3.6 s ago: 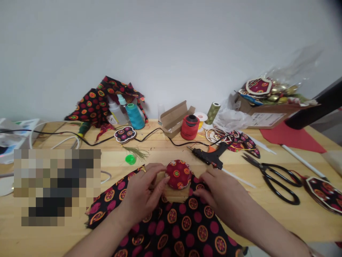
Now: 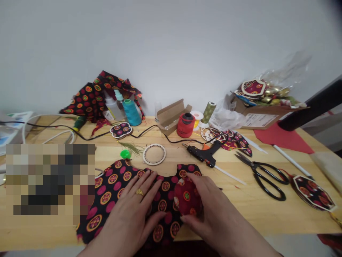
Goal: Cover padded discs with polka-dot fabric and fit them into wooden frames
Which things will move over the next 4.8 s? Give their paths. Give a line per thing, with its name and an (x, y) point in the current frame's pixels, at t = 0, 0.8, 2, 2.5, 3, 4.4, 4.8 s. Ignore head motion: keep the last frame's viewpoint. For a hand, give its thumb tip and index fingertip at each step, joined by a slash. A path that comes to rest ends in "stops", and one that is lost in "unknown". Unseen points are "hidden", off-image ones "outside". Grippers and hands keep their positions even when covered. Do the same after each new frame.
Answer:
black polka-dot fabric piece: (142, 203) (142, 198) (137, 194) (135, 201) (134, 206) (123, 194) (127, 198)
red fabric-covered padded disc: (188, 196) (225, 170) (239, 229) (209, 203) (194, 189) (193, 187) (184, 197)
left hand: (161, 209)/(163, 181) (187, 203)/(190, 203) (176, 231)/(178, 220) unknown
right hand: (188, 214)/(186, 175) (226, 177)/(225, 158) (244, 205)/(207, 194) unknown

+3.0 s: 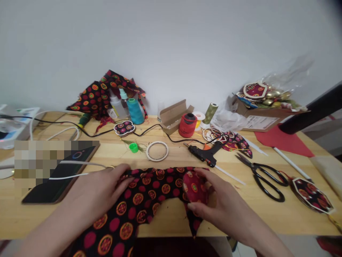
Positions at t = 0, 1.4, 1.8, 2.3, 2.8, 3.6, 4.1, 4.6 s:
black polka-dot fabric piece: (136, 201) (126, 189) (132, 193) stops
red fabric-covered padded disc: (195, 187) (194, 185) (184, 194) (186, 193) (188, 192) stops
left hand: (127, 176)/(128, 171) (163, 190)/(169, 173) (168, 205)/(172, 178) (177, 207)/(179, 173) (179, 203)/(181, 171) (177, 203)/(189, 194) stops
right hand: (193, 201)/(193, 170) (194, 202)/(191, 169) (190, 212)/(182, 172) (202, 226)/(205, 211) (194, 237)/(194, 226) (197, 235)/(194, 228) (275, 157)/(281, 167) (273, 154)/(282, 166)

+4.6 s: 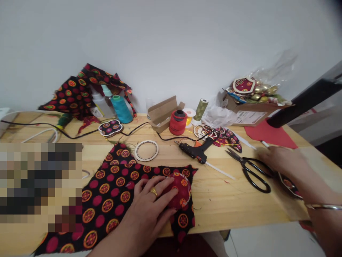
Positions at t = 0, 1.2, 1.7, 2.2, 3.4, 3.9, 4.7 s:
white marking pen: (266, 145) (266, 145) (272, 147) (280, 140) (206, 166) (202, 161) (210, 167)
left hand: (167, 203)/(178, 192) (159, 205)/(171, 194) (156, 205)/(170, 194) (164, 203)/(179, 192) (180, 201)/(187, 188) stops

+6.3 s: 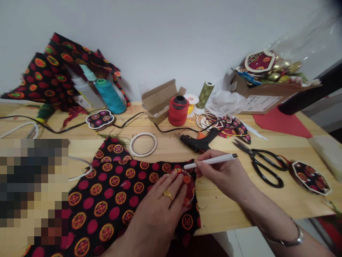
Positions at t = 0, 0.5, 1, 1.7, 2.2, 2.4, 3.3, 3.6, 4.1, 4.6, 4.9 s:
white marking pen: (210, 161) (223, 173) (231, 173) (219, 169) (233, 188) (235, 191) (228, 228) (220, 230) (226, 244) (227, 226) (228, 221)
left hand: (182, 200)/(188, 184) (183, 201)/(189, 185) (185, 200)/(188, 186) (184, 200)/(189, 184) (183, 201)/(188, 185) (181, 200)/(188, 186) (167, 202)/(189, 188) (168, 204)/(189, 188) (166, 203)/(188, 188) (175, 207)/(187, 187) (173, 207)/(188, 187)
right hand: (196, 164)/(196, 168) (206, 172)/(207, 180) (211, 170)/(212, 179) (203, 167)/(203, 174) (212, 183)/(212, 193) (215, 186)/(215, 197) (204, 226)/(201, 236) (200, 226)/(194, 234) (205, 239)/(199, 239) (205, 222)/(202, 229) (206, 219)/(204, 226)

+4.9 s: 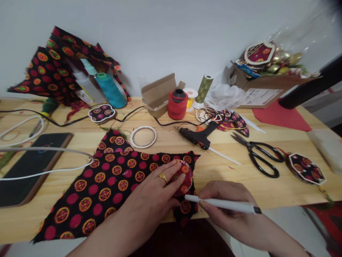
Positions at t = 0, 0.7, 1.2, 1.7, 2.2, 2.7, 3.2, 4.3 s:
white marking pen: (222, 204) (221, 197) (228, 186) (228, 190) (223, 199) (231, 174) (229, 164) (166, 165)
left hand: (172, 194)/(186, 176) (174, 194)/(186, 177) (176, 194)/(187, 177) (175, 194)/(187, 177) (173, 195)/(185, 176) (174, 196)/(184, 177) (186, 199)/(189, 177) (209, 228)/(190, 199)
right hand: (202, 203)/(200, 209) (204, 200)/(204, 208) (209, 188)/(210, 195) (210, 190)/(211, 200) (205, 200)/(202, 204) (215, 177)/(216, 184) (210, 162)/(208, 161) (160, 180)/(160, 186)

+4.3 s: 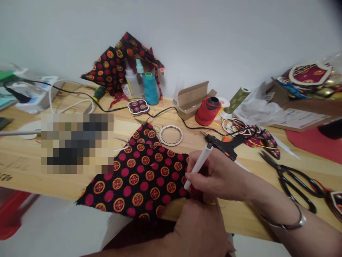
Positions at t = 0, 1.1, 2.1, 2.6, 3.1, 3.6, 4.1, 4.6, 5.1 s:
white marking pen: (198, 166) (172, 173) (157, 178) (172, 178) (169, 161) (169, 177) (189, 156) (177, 165) (183, 157)
left hand: (228, 242)/(207, 206) (222, 221)/(220, 199) (225, 226)/(217, 214) (219, 223)/(217, 212) (222, 225)/(217, 211) (221, 226)/(217, 216) (220, 221)/(216, 204) (223, 228)/(215, 209) (221, 220)/(214, 203)
right hand: (191, 178)/(192, 184) (182, 191)/(195, 191) (171, 194)/(180, 196) (185, 195)/(194, 197) (178, 176)/(189, 178) (180, 191)/(190, 194) (189, 170)/(196, 172) (183, 182)/(195, 182) (184, 170)/(191, 172)

